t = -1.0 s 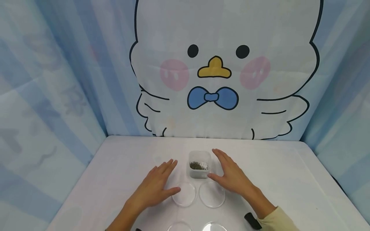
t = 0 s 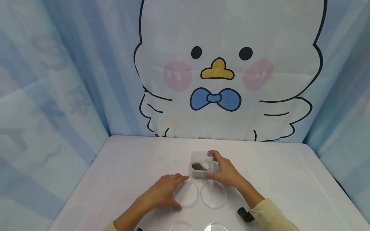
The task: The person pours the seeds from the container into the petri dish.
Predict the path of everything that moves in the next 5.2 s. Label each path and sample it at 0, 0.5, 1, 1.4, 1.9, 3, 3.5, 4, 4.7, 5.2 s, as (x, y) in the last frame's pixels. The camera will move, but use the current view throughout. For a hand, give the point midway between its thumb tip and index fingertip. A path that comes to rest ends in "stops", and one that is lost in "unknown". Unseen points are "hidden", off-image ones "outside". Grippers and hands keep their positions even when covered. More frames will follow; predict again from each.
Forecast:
clear square plastic seed container: (202, 165) (205, 165) (209, 169) (206, 173) (203, 176) (199, 177) (198, 175) (196, 175) stops
right hand: (207, 162) (209, 162) (213, 168) (209, 171) (206, 175) (199, 179) (198, 179) (195, 179) stops

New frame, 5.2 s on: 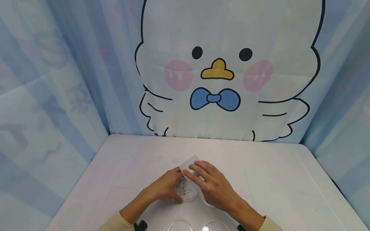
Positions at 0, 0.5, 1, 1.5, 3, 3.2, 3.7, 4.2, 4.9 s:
clear square plastic seed container: (194, 172) (194, 171) (194, 171) (193, 171) (193, 170) (193, 170) (200, 171) (208, 161) (211, 160)
right hand: (193, 177) (192, 176) (192, 176) (192, 176) (193, 175) (193, 175) (202, 169) (213, 159) (216, 157)

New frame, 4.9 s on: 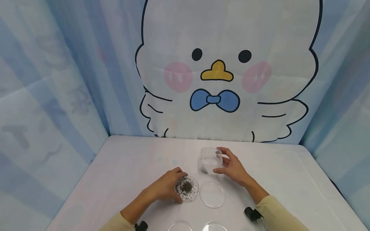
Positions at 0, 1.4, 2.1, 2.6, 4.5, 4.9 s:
right hand: (216, 158) (218, 189) (214, 193) (215, 187) (215, 182) (213, 184)

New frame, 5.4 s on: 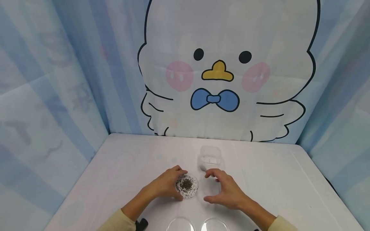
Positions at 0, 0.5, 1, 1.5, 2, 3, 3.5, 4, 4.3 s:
clear square plastic seed container: (210, 158) (210, 158) (210, 158) (210, 158) (210, 158) (210, 158) (211, 159) (215, 165) (218, 169)
clear round petri dish lid: (209, 186) (200, 186) (189, 185) stops
left hand: (187, 185) (186, 184) (181, 182) (174, 183) (175, 195) (188, 223) (188, 226) (190, 223) (189, 221)
right hand: (206, 185) (198, 187) (188, 187) (183, 188) (185, 185) (216, 154) (215, 157) (218, 161) (222, 166)

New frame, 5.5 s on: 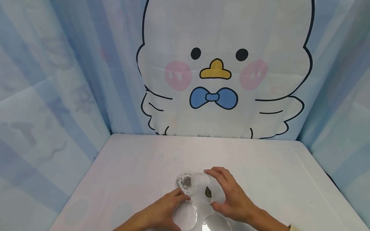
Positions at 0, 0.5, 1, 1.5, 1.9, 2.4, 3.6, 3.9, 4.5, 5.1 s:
clear square plastic seed container: (206, 188) (203, 193) (199, 194) (197, 193) (195, 193) stops
right hand: (209, 186) (204, 195) (201, 197) (198, 197) (194, 199) (190, 204) (189, 217) stops

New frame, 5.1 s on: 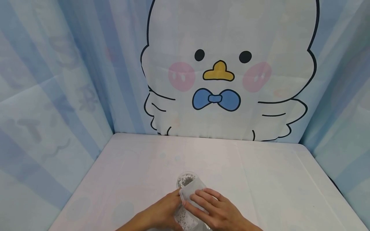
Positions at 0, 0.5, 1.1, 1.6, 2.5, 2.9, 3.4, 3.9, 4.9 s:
clear square plastic seed container: (195, 195) (196, 195) (196, 195) (195, 195) (195, 195) (195, 195) (196, 195) (197, 194) (217, 175)
right hand: (188, 218) (189, 219) (190, 219) (188, 218) (188, 218) (188, 218) (188, 219) (189, 217) (218, 174)

